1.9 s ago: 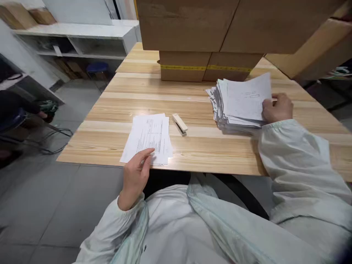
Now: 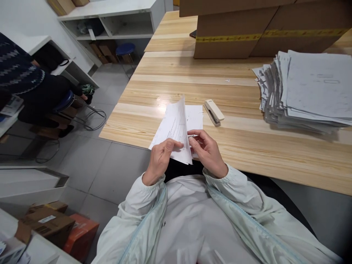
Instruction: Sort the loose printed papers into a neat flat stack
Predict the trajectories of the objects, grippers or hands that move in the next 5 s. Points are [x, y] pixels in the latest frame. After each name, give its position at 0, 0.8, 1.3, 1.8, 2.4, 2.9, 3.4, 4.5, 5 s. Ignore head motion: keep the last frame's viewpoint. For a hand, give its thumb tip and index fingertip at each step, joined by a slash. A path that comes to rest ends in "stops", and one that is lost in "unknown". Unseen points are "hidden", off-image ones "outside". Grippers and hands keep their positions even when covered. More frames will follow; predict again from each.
printed form set with text and boxes: [175, 132] [183, 129] [179, 130] [181, 127] [180, 150] [179, 143] [198, 102] [232, 86] [247, 124]
left hand: [172, 140]/[182, 147] [180, 138]/[177, 143] [154, 133]/[156, 134] [183, 149]/[186, 152] [148, 140]/[163, 135] [156, 136]/[166, 132] [158, 121]/[168, 114] [179, 144]/[175, 116] [178, 143]/[178, 127]
right hand: [188, 138]/[186, 134] [184, 145]/[192, 124] [197, 141]/[186, 134] [186, 139]/[187, 145] [193, 160]/[191, 156] [249, 129]/[236, 137] [203, 123]/[210, 108] [236, 109]/[229, 112] unknown

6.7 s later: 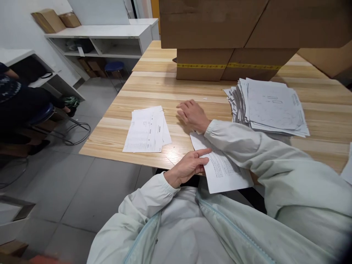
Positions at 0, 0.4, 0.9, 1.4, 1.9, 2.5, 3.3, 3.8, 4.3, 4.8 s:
printed form set with text and boxes: [223, 169] [219, 167] [272, 113] [273, 104] stops
printed paper set with tables: [145, 131] [145, 131] [145, 131] [145, 131] [157, 145] [161, 142] [156, 144] [158, 140] [159, 140] [165, 140]
left hand: [211, 160]/[212, 150] [203, 169]/[210, 155] [204, 172]/[219, 153] [161, 159]/[156, 142] [150, 162]/[153, 163] [157, 164]/[160, 164] [171, 153]/[166, 151] [168, 151]/[167, 153] [167, 151]/[167, 153] [169, 153]/[164, 151]
right hand: [179, 110]/[177, 109] [196, 109]/[193, 102] [291, 121]/[285, 131] [258, 121]/[256, 106] [177, 167]/[172, 151] [180, 150]/[176, 145] [172, 151]/[167, 150] [167, 159]/[167, 151] [170, 155]/[168, 150] [169, 157]/[169, 145]

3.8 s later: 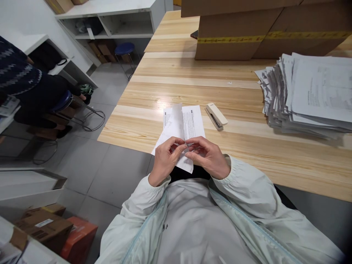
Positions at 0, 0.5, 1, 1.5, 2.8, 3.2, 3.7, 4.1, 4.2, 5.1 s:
printed paper set with tables: [174, 132] [176, 131] [183, 131] [176, 134] [173, 145] [215, 179] [237, 171] [243, 161] [244, 162] [242, 173]
left hand: [185, 144]/[183, 146] [184, 144]/[184, 145] [186, 146]/[181, 143] [164, 140]/[165, 138] [173, 152]/[164, 141] [210, 174]/[198, 154] [233, 171]/[223, 150] [231, 163]/[225, 147] [230, 162]/[226, 146] [224, 171]/[232, 159]
right hand: [185, 153]/[185, 144] [189, 149]/[185, 143] [187, 151]/[187, 137] [197, 145]/[208, 123] [232, 127]/[231, 123] [240, 132]/[234, 125] [245, 134]/[244, 133] [262, 131]/[259, 125] [274, 126]/[270, 119] [225, 96]/[220, 83]

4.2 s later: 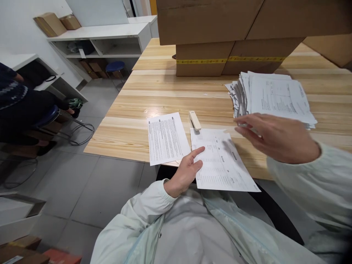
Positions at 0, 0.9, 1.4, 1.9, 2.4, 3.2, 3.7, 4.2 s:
printed paper set with tables: [221, 160] [220, 170] [249, 111] [279, 96] stops
paper set with dense printed text: [167, 138] [167, 138] [167, 138] [167, 138] [171, 144] [166, 145] [175, 144] [176, 145]
left hand: [208, 161]/[205, 148] [203, 169]/[210, 158] [204, 169]/[208, 146] [171, 166]/[174, 155] [162, 166]/[166, 164] [176, 157]/[172, 153] [165, 156]/[165, 159] unknown
right hand: [236, 127]/[234, 122] [195, 105]/[191, 95] [275, 135]/[279, 153] [306, 104]/[315, 103] [200, 163]/[189, 153] [179, 158]/[175, 146] [190, 153]/[186, 144] [192, 151]/[189, 158]

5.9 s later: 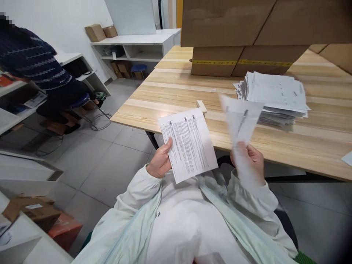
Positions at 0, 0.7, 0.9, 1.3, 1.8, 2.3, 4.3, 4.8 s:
paper set with dense printed text: [189, 144] [228, 157] [256, 111] [230, 120] [231, 141] [224, 132] [287, 73] [276, 89]
left hand: [173, 137]/[183, 135] [198, 170]/[205, 160] [229, 129]/[228, 124] [224, 119]/[224, 119] [222, 145]/[225, 140] [214, 133]/[217, 129] [263, 76]/[269, 58] [269, 97]/[274, 78]
right hand: [240, 143]/[233, 154] [229, 166]/[230, 145] [248, 118]/[244, 108] [237, 123]/[237, 120] [238, 126]/[236, 137] [232, 119]/[232, 130] [305, 79]/[297, 90] unknown

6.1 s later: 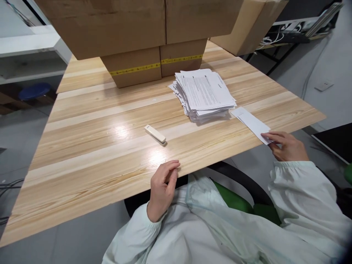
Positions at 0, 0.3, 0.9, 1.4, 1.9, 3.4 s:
small folded white paper: [256, 126] [287, 117] [143, 180] [152, 177] [148, 176] [140, 167]
left hand: [175, 171]/[180, 166] [175, 172]/[180, 166] [149, 172]/[143, 160] [147, 166]/[145, 151] [140, 164]/[148, 159] [126, 168]/[133, 152]
right hand: [270, 141]/[260, 136] [308, 133]/[301, 129] [172, 167]/[165, 172] [161, 165]/[161, 164] [158, 162]/[159, 169] [155, 161]/[145, 161]

